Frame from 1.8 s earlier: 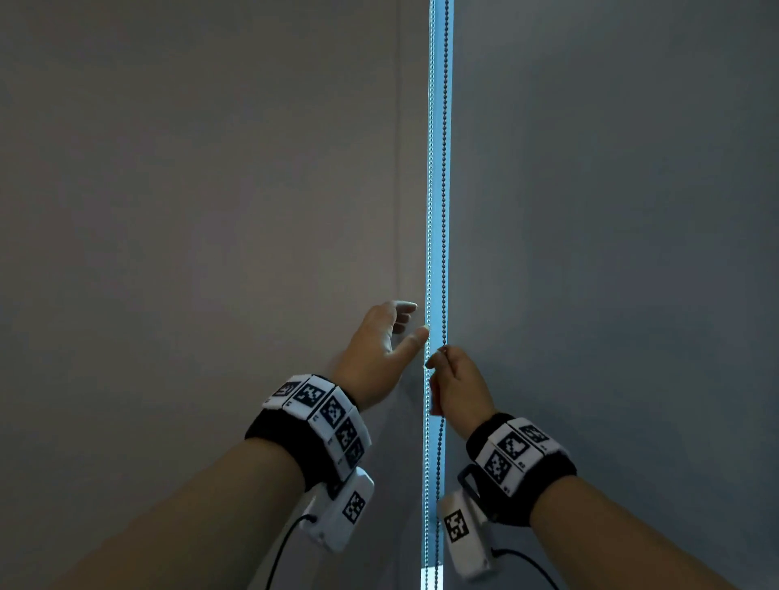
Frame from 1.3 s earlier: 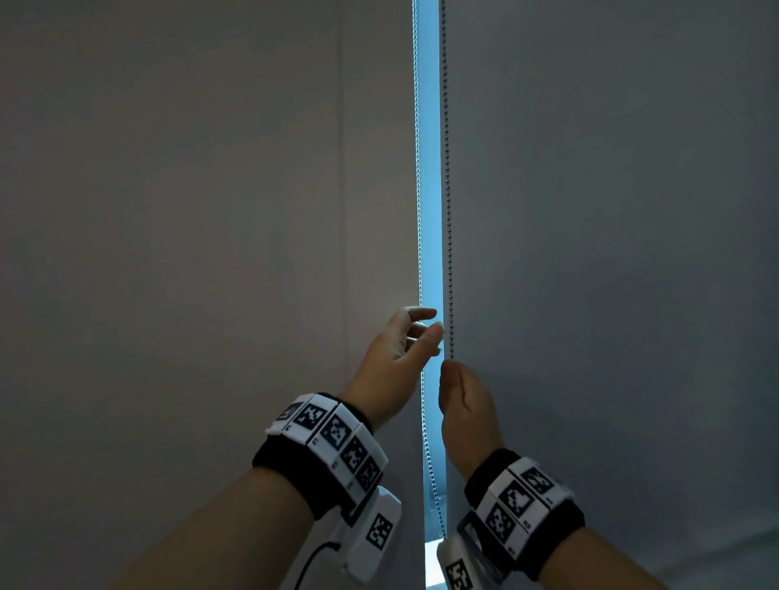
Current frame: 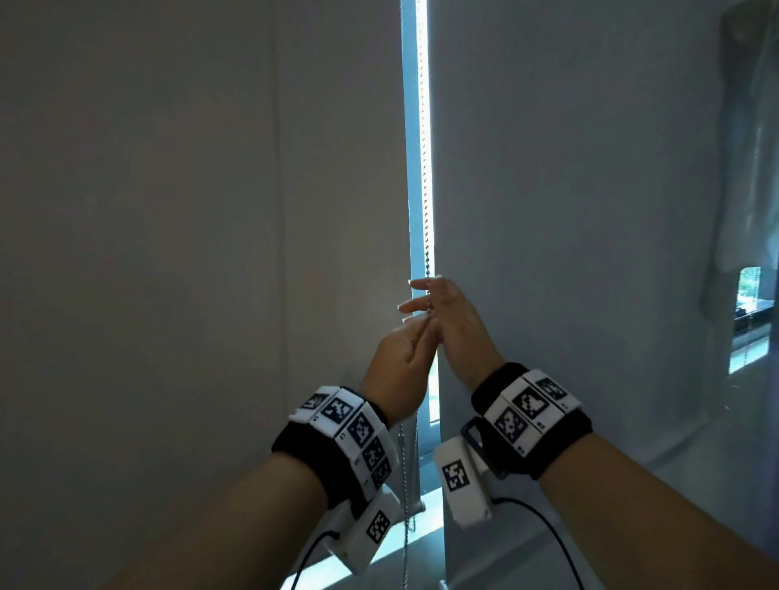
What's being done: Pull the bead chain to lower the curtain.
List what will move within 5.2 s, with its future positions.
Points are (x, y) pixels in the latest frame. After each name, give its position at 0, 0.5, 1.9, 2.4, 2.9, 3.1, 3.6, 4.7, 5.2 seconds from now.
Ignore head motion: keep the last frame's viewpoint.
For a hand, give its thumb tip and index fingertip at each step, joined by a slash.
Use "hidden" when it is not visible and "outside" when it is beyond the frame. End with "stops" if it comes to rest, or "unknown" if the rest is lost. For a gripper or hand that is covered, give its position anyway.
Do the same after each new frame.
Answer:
metal bead chain: (428, 270) (447, 284) (464, 249) (463, 265) (450, 289) (448, 293) (445, 308) (441, 318) (440, 316)
gray roller blind: (204, 280) (211, 272) (222, 190) (211, 122) (212, 92) (230, 87) hidden hidden hidden
left hand: (441, 318)/(450, 349) (459, 432)/(441, 440) (469, 247)/(477, 284) (484, 395)/(465, 424) (441, 268)/(462, 285) (435, 227)/(466, 266) (443, 342)/(473, 384) (436, 283)/(458, 293) (440, 335)/(447, 376)
right hand: (430, 277)/(408, 287) (441, 299)/(449, 337) (485, 287)/(444, 309) (463, 268)/(468, 301) (442, 380)/(449, 413) (451, 418)/(440, 441) (472, 336)/(436, 348) (434, 399)/(448, 433) (468, 423)/(427, 434)

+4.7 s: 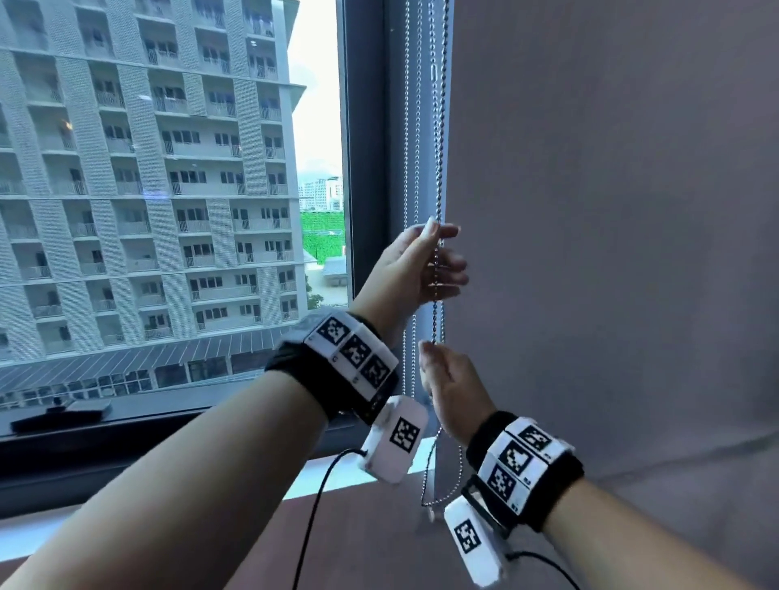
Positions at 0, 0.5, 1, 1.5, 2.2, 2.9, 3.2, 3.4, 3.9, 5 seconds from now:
metal bead chain: (437, 262) (433, 259) (441, 252) (450, 258) (424, 255) (446, 228) (440, 247) (441, 233) (435, 227) (438, 242)
left hand: (431, 223)/(458, 236) (435, 279)/(432, 321) (445, 358)/(448, 396) (456, 322)/(461, 308) (426, 263)/(422, 299) (441, 335)/(451, 372) (403, 259)/(456, 287) (439, 239)/(470, 265) (440, 230)/(442, 263) (456, 391)/(439, 417)
right hand: (422, 342)/(430, 377) (438, 367)/(415, 375) (437, 259)/(421, 292) (439, 336)/(428, 367) (444, 338)/(422, 346) (448, 230)/(449, 273) (442, 258)/(439, 303) (436, 274)/(424, 299) (431, 356)/(439, 397) (437, 250)/(437, 294)

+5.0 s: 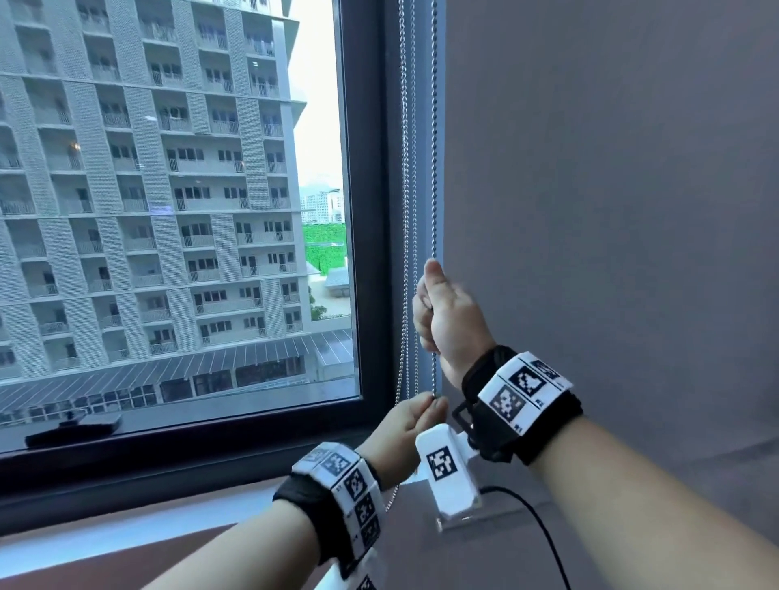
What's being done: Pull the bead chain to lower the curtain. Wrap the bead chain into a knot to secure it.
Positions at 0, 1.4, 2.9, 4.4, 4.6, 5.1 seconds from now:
metal bead chain: (433, 253) (442, 264) (411, 250) (450, 279) (447, 284) (501, 279)
left hand: (455, 398)/(440, 425) (443, 289)/(450, 315) (400, 287)/(413, 307) (446, 370)/(457, 390) (449, 383)/(454, 397) (439, 363)/(428, 359)
right hand: (432, 261)/(433, 304) (428, 367)/(440, 407) (411, 259)/(408, 255) (454, 328)/(444, 300) (454, 372)/(425, 368) (454, 349)/(478, 354)

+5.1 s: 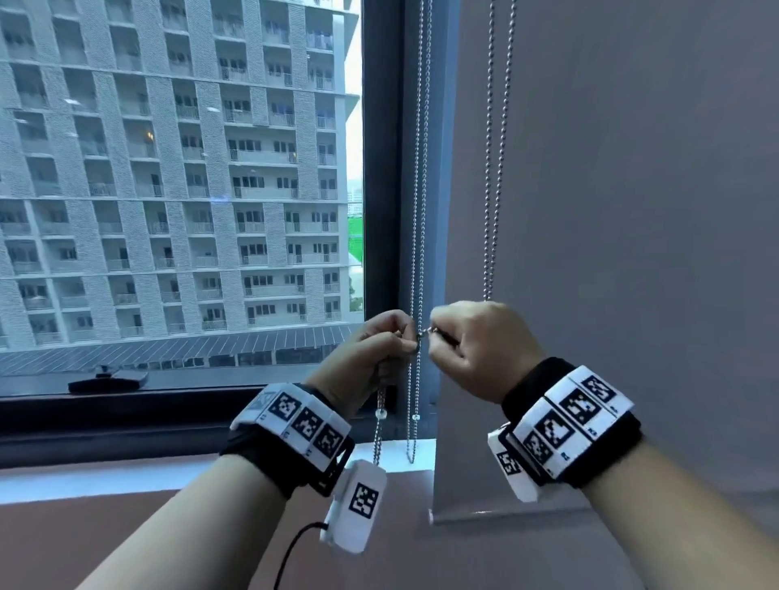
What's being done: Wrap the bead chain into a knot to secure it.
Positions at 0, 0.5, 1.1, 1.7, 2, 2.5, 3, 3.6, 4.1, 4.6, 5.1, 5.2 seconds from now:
metal bead chain: (488, 268) (430, 245) (430, 243) (446, 239) (439, 227) (435, 261) (424, 258) (440, 247) (458, 237) (429, 210) (430, 210) (423, 208)
left hand: (415, 349)/(406, 344) (431, 292)/(440, 324) (425, 290)/(432, 310) (431, 321)/(440, 320) (408, 309)/(412, 311) (421, 315)/(423, 298) (412, 325)/(424, 348) (414, 335)/(419, 345) (389, 330)/(395, 330) (436, 246)/(446, 260) (423, 240)/(421, 272) (419, 243)/(411, 276)
right hand: (434, 336)/(458, 344) (450, 282)/(455, 302) (451, 298)/(432, 292) (449, 282)/(439, 294) (483, 271)/(483, 305) (429, 373)/(426, 398) (410, 388)/(405, 408) (401, 343)/(407, 330) (397, 295)/(428, 314) (443, 255)/(441, 248) (442, 251)/(430, 246) (430, 250)/(415, 262)

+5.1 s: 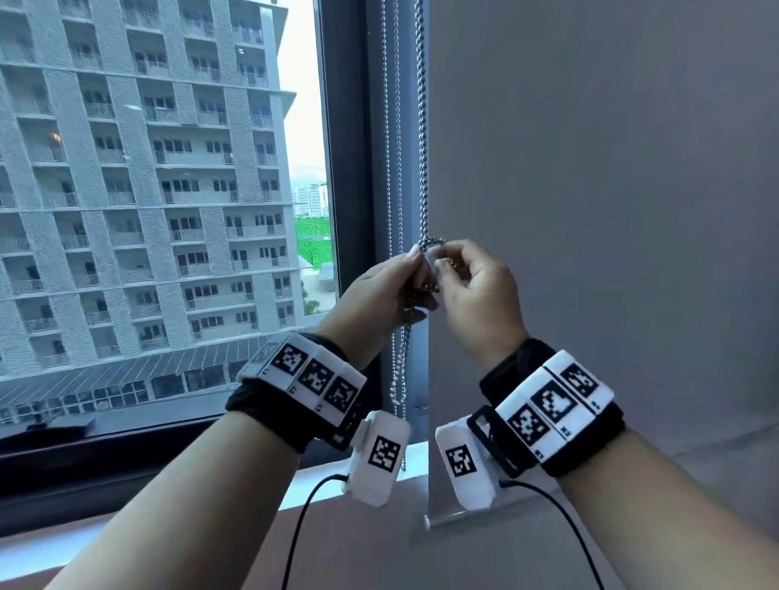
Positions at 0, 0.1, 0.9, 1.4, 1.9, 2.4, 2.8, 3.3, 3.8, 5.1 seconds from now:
metal bead chain: (424, 217) (417, 215) (438, 212) (423, 215) (408, 220) (405, 224) (406, 226) (413, 226) (418, 223) (418, 234)
left hand: (419, 249)/(422, 283) (415, 251)/(413, 287) (428, 273)/(442, 286) (414, 282)/(421, 294) (426, 303)/(426, 302) (415, 302)/(418, 304) (411, 301)/(413, 303) (411, 296)/(415, 293) (409, 287)/(412, 286) (417, 301)/(429, 330)
right hand: (438, 258)/(424, 253) (426, 258)/(411, 272) (449, 253)/(452, 278) (422, 311)/(431, 353) (410, 319)/(433, 324) (446, 303)/(444, 298) (439, 338)/(433, 346) (461, 311)/(463, 303) (469, 285)/(467, 280) (417, 376)/(422, 313)

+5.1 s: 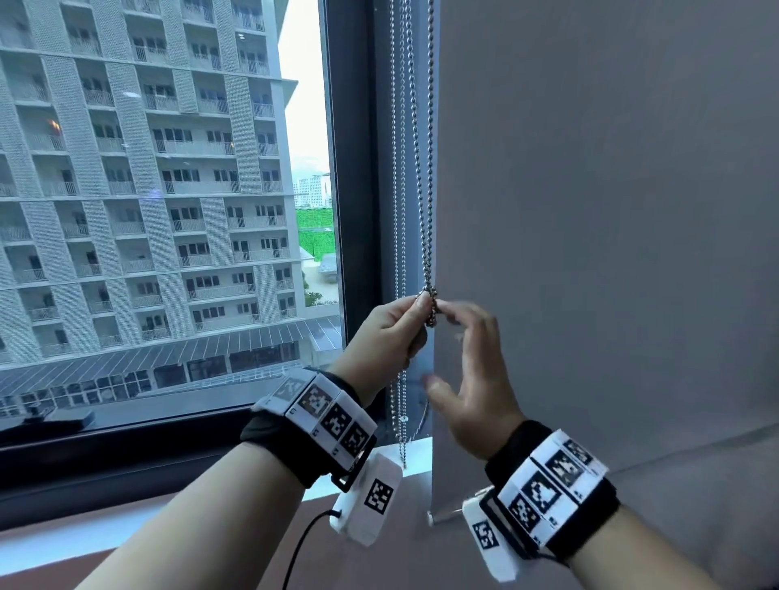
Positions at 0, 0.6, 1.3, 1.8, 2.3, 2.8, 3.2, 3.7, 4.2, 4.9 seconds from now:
metal bead chain: (428, 225) (470, 219) (434, 196) (426, 193) (428, 183) (431, 179) (437, 177) (445, 188) (438, 187) (415, 197)
left hand: (426, 295)/(439, 326) (402, 332)/(404, 309) (436, 250)/(448, 261) (424, 245)/(430, 261) (426, 250)/(436, 269) (428, 259)/(435, 280) (413, 252)/(421, 269) (432, 278)/(438, 278) (438, 300)/(445, 305) (407, 288)/(414, 311)
right hand: (426, 374)/(433, 308) (433, 315)/(445, 320) (465, 240)/(458, 247) (453, 246)/(469, 237) (434, 253)/(416, 245) (432, 250)/(431, 250) (454, 225)/(461, 273) (441, 301)/(418, 338) (432, 324)/(420, 362) (426, 307)/(384, 273)

